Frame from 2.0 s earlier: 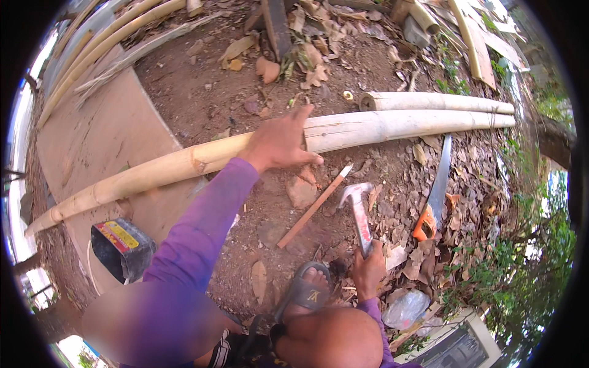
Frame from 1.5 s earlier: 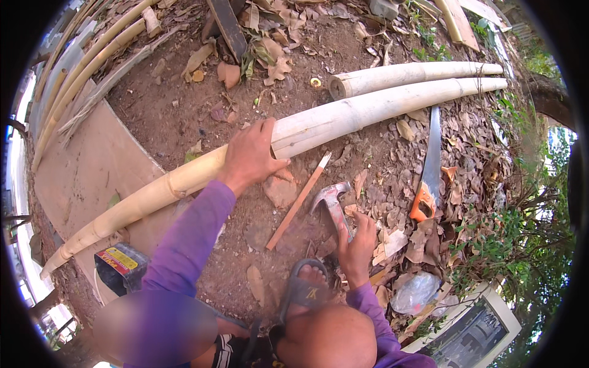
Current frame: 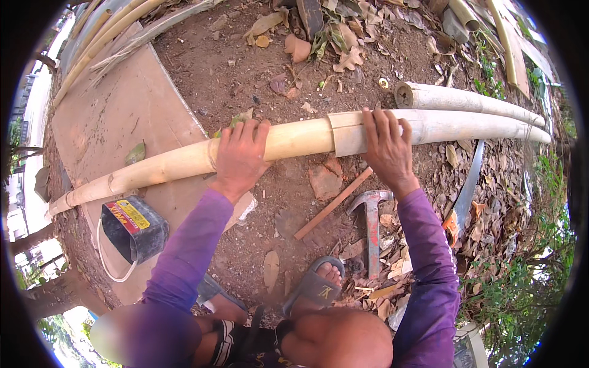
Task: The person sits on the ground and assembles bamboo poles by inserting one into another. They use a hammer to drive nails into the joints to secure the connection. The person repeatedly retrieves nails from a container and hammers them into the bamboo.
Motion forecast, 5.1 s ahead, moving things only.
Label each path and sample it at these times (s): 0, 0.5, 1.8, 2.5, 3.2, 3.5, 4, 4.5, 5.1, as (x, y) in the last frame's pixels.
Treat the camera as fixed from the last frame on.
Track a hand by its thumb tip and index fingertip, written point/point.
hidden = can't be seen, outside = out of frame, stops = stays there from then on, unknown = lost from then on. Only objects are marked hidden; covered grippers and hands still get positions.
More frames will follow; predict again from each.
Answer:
metal nail: hidden hidden hidden hidden hidden hidden hidden (103, 205) (212, 152)
left hand: (269, 157)/(267, 124) (272, 156)/(269, 124) (114, 220)/(117, 218) (146, 200)/(148, 201) (151, 192)/(150, 193) (152, 193)/(151, 192) (131, 210)/(131, 206) (102, 211)/(106, 205) (293, 135)/(291, 128)
right hand: (371, 137)/(368, 109) (353, 156)/(359, 109) (368, 137)/(372, 101) (371, 133)/(373, 95) (332, 139)/(341, 105) (344, 132)/(354, 105) (364, 136)/(368, 98) (364, 148)/(373, 109) (360, 248)/(379, 244)

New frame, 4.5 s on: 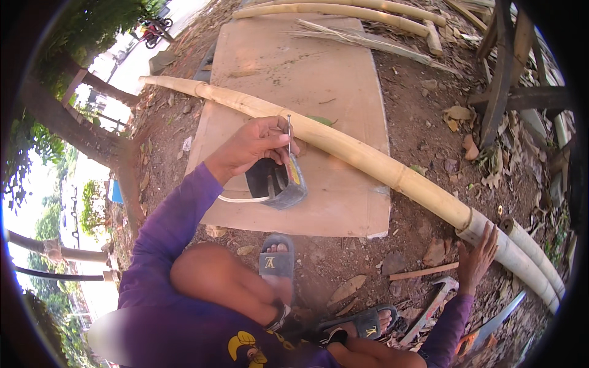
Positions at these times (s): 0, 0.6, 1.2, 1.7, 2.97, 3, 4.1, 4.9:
red claw hammer: (429, 311) (434, 302) (433, 300) (483, 298) (496, 259) (492, 258) (496, 258) (519, 277)
metal nail: (289, 134) (413, 182) (479, 217) (479, 217) (476, 224) (475, 224) (482, 227) (483, 227)
left hand: (286, 138)/(289, 136) (460, 209)/(458, 204) (479, 211)/(479, 206) (477, 212)/(476, 206) (474, 229)/(475, 224) (473, 230)/(474, 225) (477, 230)/(481, 226) (477, 229)/(479, 226)
right hand: (465, 246)/(490, 223) (409, 316)/(423, 321) (410, 318)/(423, 320) (452, 316)/(455, 309) (468, 292)/(473, 285) (465, 292)/(471, 285) (469, 299)/(475, 294) (479, 297)/(482, 293)

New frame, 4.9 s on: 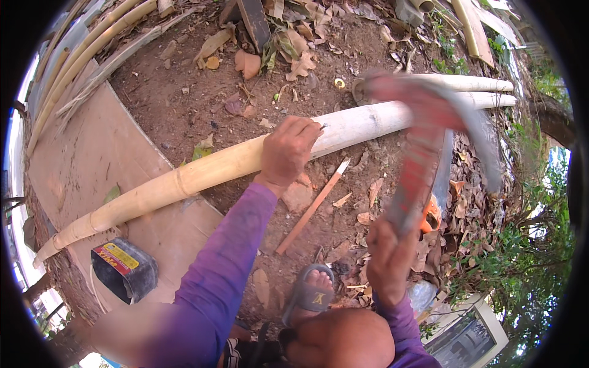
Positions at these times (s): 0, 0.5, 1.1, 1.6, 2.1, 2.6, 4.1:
red claw hammer: (419, 161) (372, 159) (488, 167) (397, 143) (379, 146) (374, 148) (453, 191)
long joined yellow and pale bamboo pole: (258, 154) (259, 157) (247, 158) (244, 159) (241, 162) (241, 163) (241, 167)
left hand: (318, 134)/(317, 129) (311, 161)/(287, 111) (305, 162)/(285, 121) (305, 162)/(285, 121) (306, 162)/(285, 120) (306, 157)/(284, 117) (306, 164)/(287, 128)
right hand: (378, 216)/(382, 204) (368, 218)/(370, 211) (413, 241)/(412, 224) (384, 217)/(385, 207) (375, 207)/(384, 195) (369, 202)/(374, 197) (377, 225)/(382, 214)

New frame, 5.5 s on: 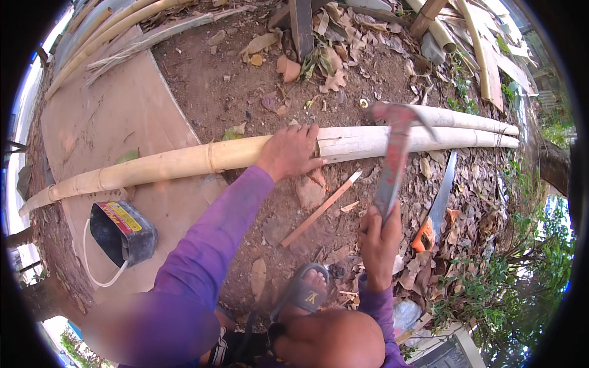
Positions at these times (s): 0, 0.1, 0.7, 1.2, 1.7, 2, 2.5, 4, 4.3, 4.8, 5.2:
red claw hammer: (394, 161) (432, 167) (356, 166) (368, 161) (361, 224) (340, 232) (339, 231) (349, 236) stops
long joined yellow and pale bamboo pole: (276, 149) (277, 150) (275, 149) (277, 149) (278, 148) (272, 142) (267, 145) (287, 145) stops
left hand: (324, 161)/(310, 125) (323, 163)/(311, 127) (324, 160)/(311, 126) (324, 160)/(311, 126) (308, 172)/(321, 125) (299, 162)/(313, 120) (301, 163)/(309, 119) (280, 168)/(276, 139) (281, 168)/(276, 139) (279, 162)/(277, 130) (285, 165)/(276, 129)
right hand: (373, 210)/(373, 204) (377, 213)/(380, 205) (353, 201)/(358, 202) (359, 205)/(365, 200) (354, 254)/(364, 248) (341, 266)/(355, 258) (336, 263)/(350, 256) (318, 111)/(320, 117) (320, 113)/(322, 120) (325, 116)/(324, 117) (382, 128)/(380, 118)

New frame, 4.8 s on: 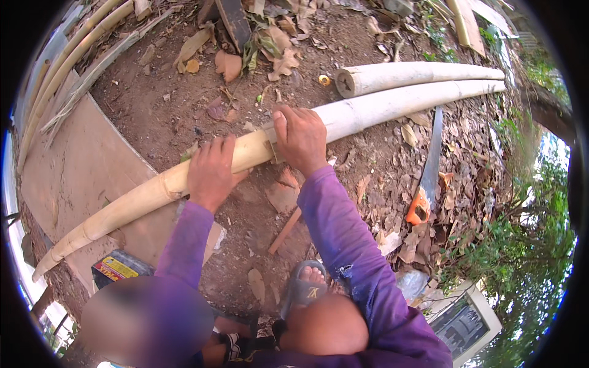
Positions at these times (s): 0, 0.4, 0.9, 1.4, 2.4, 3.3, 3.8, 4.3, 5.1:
long joined yellow and pale bamboo pole: (248, 151) (245, 143) (240, 140) (254, 166) (243, 166) (250, 167) (253, 164) (251, 165) (248, 171)
left hand: (244, 170)/(232, 139) (251, 172)/(230, 138) (250, 175)/(227, 148) (249, 190)/(236, 163) (137, 246)/(126, 222) (124, 258)/(122, 250) (120, 254)/(116, 248) stops
right hand: (278, 112)/(278, 112) (348, 112)/(344, 100) (343, 181)/(342, 172) (327, 178)/(336, 140) (322, 173)/(314, 129) (324, 173)/(317, 131) (322, 172)/(315, 128) (337, 154)/(317, 129) (371, 159)/(377, 121)

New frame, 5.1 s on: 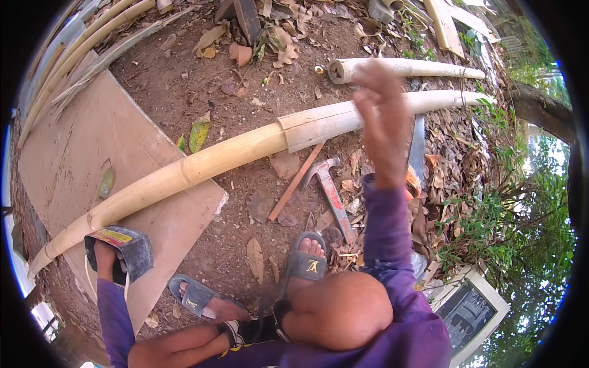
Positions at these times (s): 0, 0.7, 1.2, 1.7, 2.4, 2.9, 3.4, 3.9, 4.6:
left hand: (113, 238)/(110, 233) (121, 233)/(119, 227) (123, 238)/(123, 233) (121, 237)/(121, 231) (122, 239)/(120, 236) (123, 237)/(122, 233) (125, 237)/(122, 229) (127, 250)/(123, 245) (129, 247)/(126, 241)

